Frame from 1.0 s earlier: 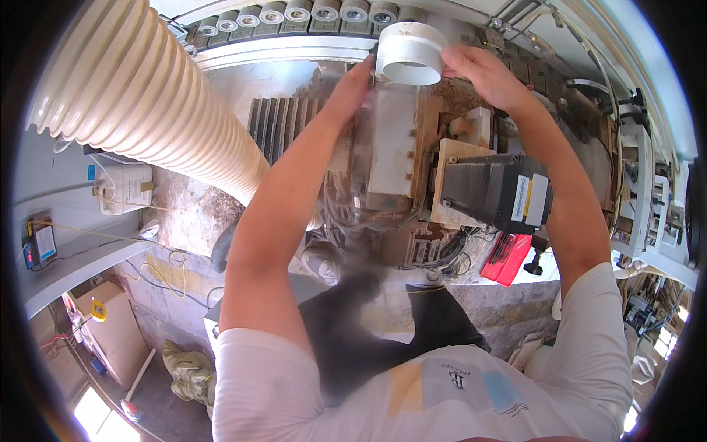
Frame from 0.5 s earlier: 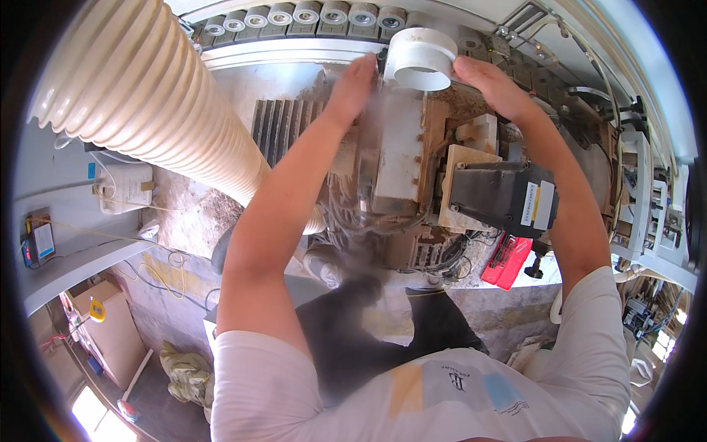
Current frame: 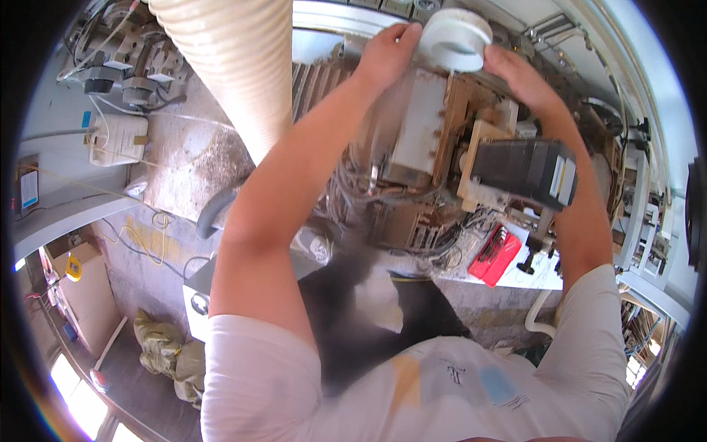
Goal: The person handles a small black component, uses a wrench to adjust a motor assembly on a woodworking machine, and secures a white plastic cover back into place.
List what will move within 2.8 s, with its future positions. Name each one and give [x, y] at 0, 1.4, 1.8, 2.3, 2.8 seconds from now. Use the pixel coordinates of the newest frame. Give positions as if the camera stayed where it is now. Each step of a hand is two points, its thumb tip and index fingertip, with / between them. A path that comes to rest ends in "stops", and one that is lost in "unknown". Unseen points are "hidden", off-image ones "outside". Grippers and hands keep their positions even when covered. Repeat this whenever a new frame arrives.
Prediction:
left hand: [419, 29]/[414, 31] [210, 291]/[207, 292] [200, 289]/[203, 284] [397, 120]/[400, 105] [426, 87]/[426, 81]
right hand: [487, 52]/[472, 50] [650, 143]/[635, 117] [620, 210]/[610, 196] [627, 213]/[635, 204] [638, 211]/[646, 200]

